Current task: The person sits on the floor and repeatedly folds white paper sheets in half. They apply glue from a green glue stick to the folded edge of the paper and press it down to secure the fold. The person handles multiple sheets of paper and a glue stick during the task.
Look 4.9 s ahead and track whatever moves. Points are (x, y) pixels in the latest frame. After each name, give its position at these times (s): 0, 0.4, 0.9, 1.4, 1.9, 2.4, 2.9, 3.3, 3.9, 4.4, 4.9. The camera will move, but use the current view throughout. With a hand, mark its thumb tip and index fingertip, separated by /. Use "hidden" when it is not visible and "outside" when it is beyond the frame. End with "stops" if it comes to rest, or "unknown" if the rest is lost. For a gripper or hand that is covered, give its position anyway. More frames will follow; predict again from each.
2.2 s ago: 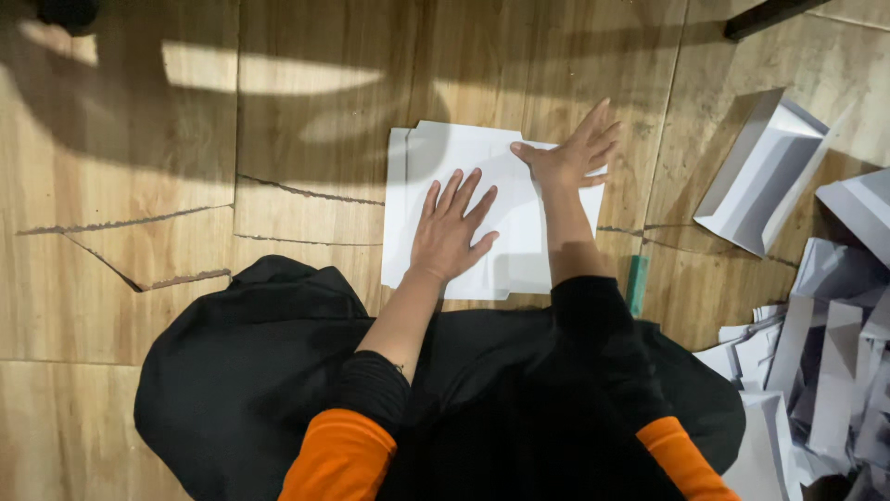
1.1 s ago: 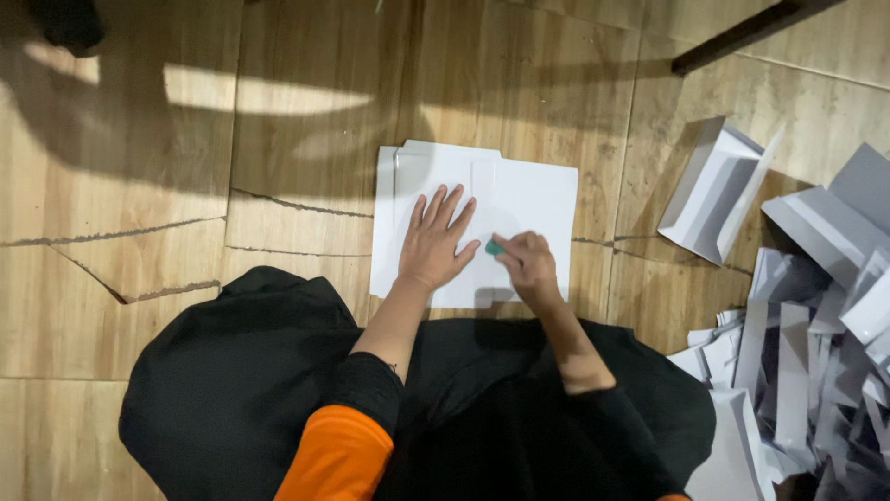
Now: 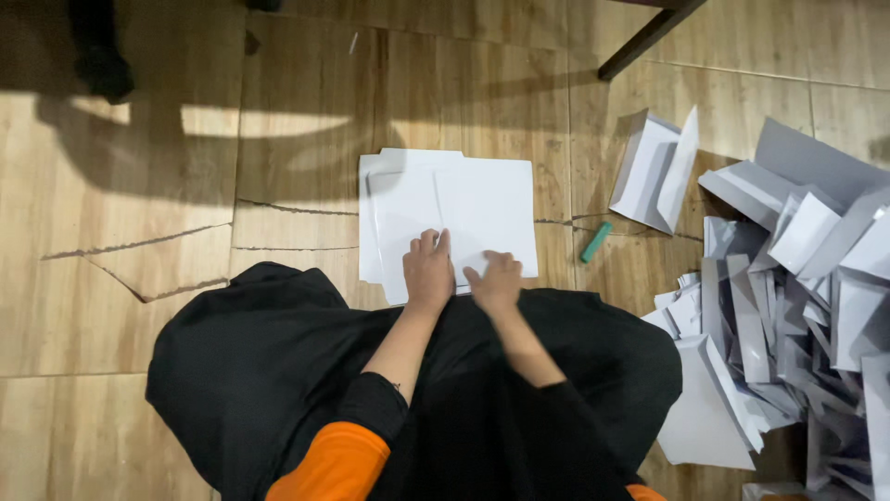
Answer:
green glue stick: (595, 242) (595, 242) (595, 242) (595, 242) (608, 228) (517, 215) (466, 234) (467, 268) (575, 238) (583, 247) (583, 247)
white paper sheet with blue printed side: (417, 230) (458, 239) (514, 259) (438, 195) (407, 211) (406, 210) (407, 211) (409, 212) (412, 216) (481, 243) (460, 207)
left hand: (444, 258)/(447, 235) (410, 218)/(451, 240) (457, 264)/(490, 268) (472, 229)/(460, 225) (446, 242)/(432, 247) (443, 245)/(432, 252) (441, 242)/(431, 252) (442, 245)/(433, 254) (449, 240)/(438, 247) (398, 241)/(414, 219) (438, 249)/(449, 238)
right hand: (466, 269)/(487, 254) (460, 275)/(440, 260) (512, 315)/(496, 282) (480, 244)/(468, 225) (558, 228)/(570, 220) (517, 225)/(517, 209) (474, 238)/(467, 226) (475, 272)/(472, 261) (551, 251)/(569, 230) (551, 230)/(555, 229) (499, 251)/(482, 242)

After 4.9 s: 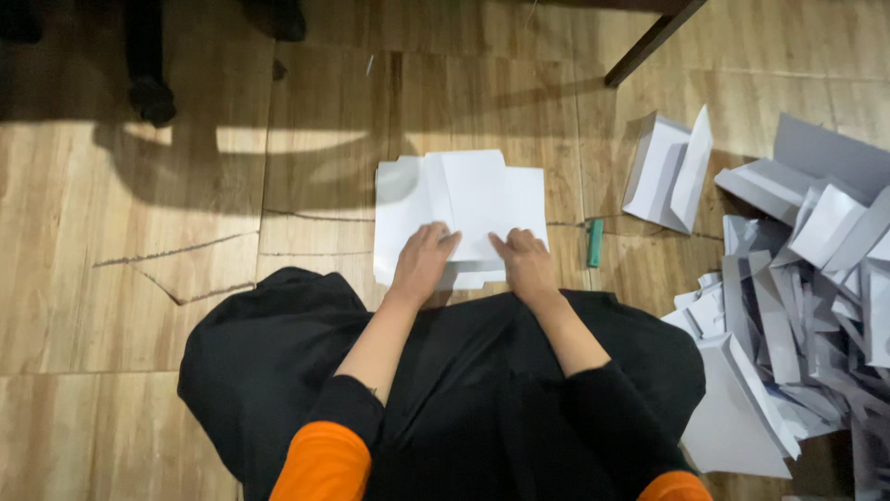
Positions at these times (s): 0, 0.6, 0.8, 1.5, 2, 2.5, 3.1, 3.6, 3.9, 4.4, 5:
white paper sheet with blue printed side: (469, 206) (465, 214) (466, 216) (466, 218) (468, 210) (470, 207) (456, 212) (462, 216) (463, 219) (462, 217) (754, 173)
left hand: (448, 247)/(459, 236) (452, 272)/(449, 272) (453, 266)/(447, 267) (449, 267)/(438, 248) (446, 233)/(432, 219) (477, 214)/(475, 172) (454, 272)/(461, 267) (458, 267)/(451, 271) (454, 268)/(433, 247) (441, 269)/(423, 238) (492, 240)/(490, 210)
right hand: (508, 248)/(491, 239) (491, 266)/(496, 266) (491, 263)/(504, 254) (472, 266)/(514, 223) (507, 262)/(538, 221) (517, 209)/(525, 212) (501, 263)/(502, 255) (498, 264)/(501, 262) (468, 269)/(503, 239) (498, 265)/(521, 235) (810, 261)/(820, 244)

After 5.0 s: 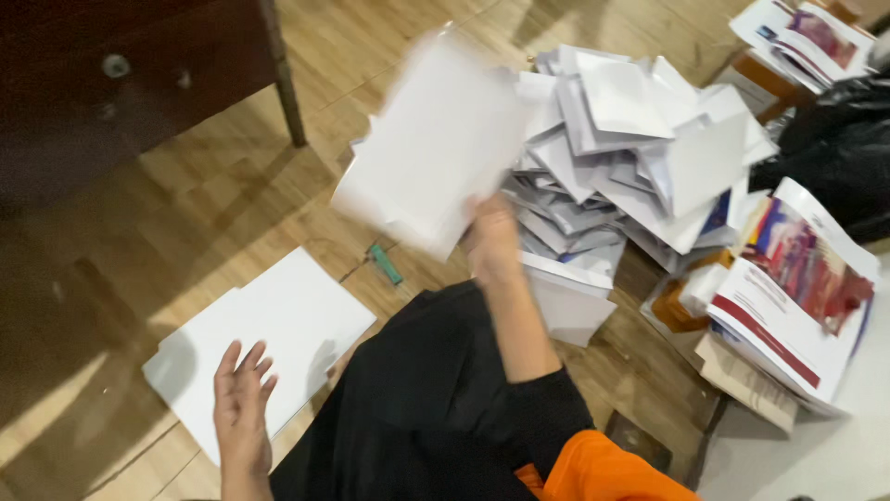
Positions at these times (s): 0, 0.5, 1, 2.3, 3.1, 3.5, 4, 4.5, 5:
white paper sheet with blue printed side: (431, 142) (742, 187) (742, 187) hidden hidden hidden hidden hidden hidden
white paper sheet: (260, 341) (260, 341) (248, 341) (157, 365) (162, 364) (167, 369) (174, 369) (165, 370) (165, 372)
left hand: (250, 374)/(237, 346) (206, 437)/(192, 467) (239, 424)/(195, 436) (212, 382)/(204, 405) (214, 384)/(206, 404) (215, 387)/(204, 408) (217, 386)/(208, 407) stops
right hand: (469, 195)/(467, 178) (373, 281)/(374, 267) (341, 316)/(347, 298) (243, 338)/(236, 309) (275, 351)/(248, 324) (289, 380)/(258, 350) (294, 384)/(262, 348) (256, 348)/(242, 317) (258, 340)/(247, 319)

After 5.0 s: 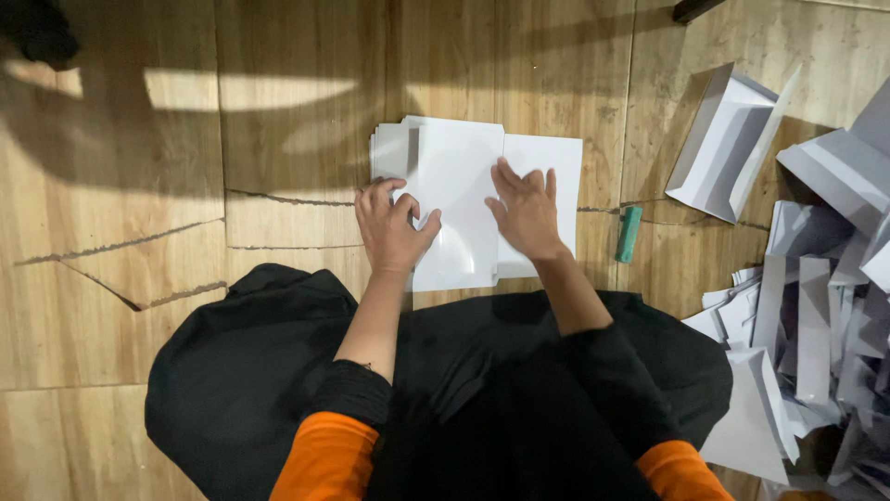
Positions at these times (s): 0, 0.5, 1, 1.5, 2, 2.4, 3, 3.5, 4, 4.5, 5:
green glue stick: (629, 234) (629, 234) (629, 234) (634, 218) (499, 179) (495, 203) (616, 229) (620, 254) stops
white paper sheet: (458, 205) (458, 207) (458, 207) (457, 206) (455, 205) (454, 206) (434, 201) (443, 224) (443, 214) stops
left hand: (436, 213)/(410, 221) (436, 215)/(411, 223) (435, 214)/(410, 222) (433, 215)/(408, 219) (433, 217)/(410, 206) (434, 215)/(411, 183) (480, 220)/(489, 178) (428, 224)/(441, 214) (473, 230)/(474, 188) (466, 228)/(480, 189) (466, 228)/(476, 189)
right hand: (488, 201)/(494, 170) (484, 284)/(490, 255) (492, 312)/(487, 286) (623, 220)/(649, 211) (497, 191)/(504, 180) (490, 210)/(495, 203) (618, 229)/(628, 222) (508, 224)/(519, 207) (491, 232)/(491, 201) (483, 206)/(488, 175) (481, 192)/(485, 160)

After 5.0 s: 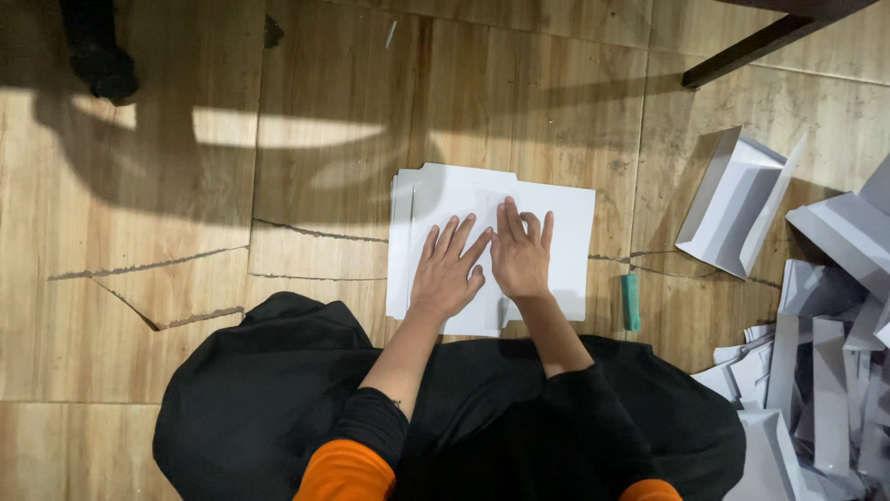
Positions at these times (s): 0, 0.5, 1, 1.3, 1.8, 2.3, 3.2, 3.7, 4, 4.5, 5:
green glue stick: (631, 302) (631, 302) (631, 302) (631, 302) (631, 302) (631, 302) (503, 185) (519, 339) (619, 289) (667, 281) (667, 281)
white paper sheet: (460, 250) (463, 249) (460, 249) (460, 249) (461, 248) (463, 248) (457, 250) (451, 254) (430, 280) (468, 291) (452, 294)
left hand: (479, 269)/(491, 232) (486, 270)/(493, 232) (501, 277)/(491, 232) (501, 277)/(491, 232) (494, 269)/(488, 230) (492, 269)/(488, 229) (484, 264)/(484, 229) (485, 284)/(510, 254) (484, 288)/(498, 264) (478, 243)/(514, 232) (470, 250)/(478, 243)
right hand: (496, 235)/(501, 206) (492, 315)/(502, 253) (490, 324)/(518, 250) (492, 324)/(524, 249) (499, 238)/(570, 188) (504, 195)/(573, 155) (501, 189)/(503, 174) (507, 342)/(508, 333) (605, 288)/(623, 275) (517, 262)/(511, 249) (513, 283)/(506, 264)

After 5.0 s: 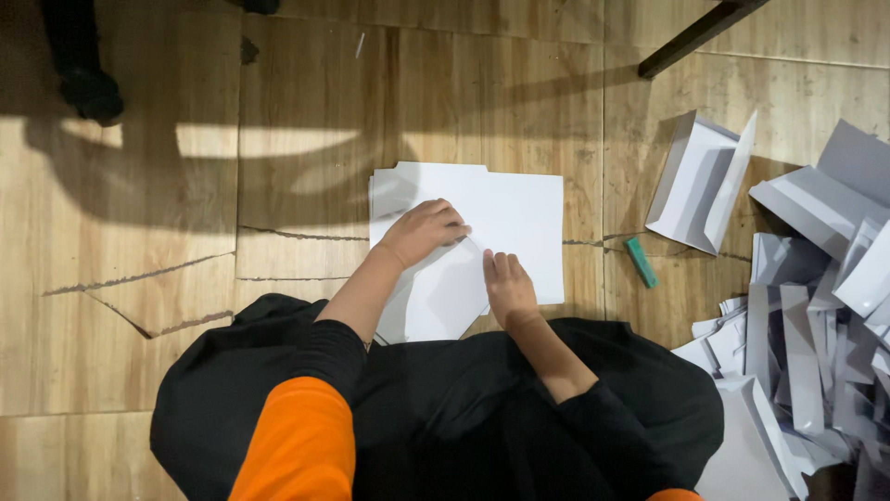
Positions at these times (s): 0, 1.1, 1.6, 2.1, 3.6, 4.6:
white paper sheet: (437, 285) (440, 288) (451, 285) (506, 223) (770, 359) (547, 253)
left hand: (451, 242)/(458, 235) (445, 249)/(461, 234) (461, 246)/(465, 232) (420, 237)/(388, 211) (448, 426)/(450, 371) (506, 466)/(506, 447)
right hand: (495, 271)/(487, 253) (489, 266)/(472, 247) (517, 302)/(506, 279) (540, 284)/(549, 267) (785, 431)/(824, 406) (607, 295)/(622, 274)

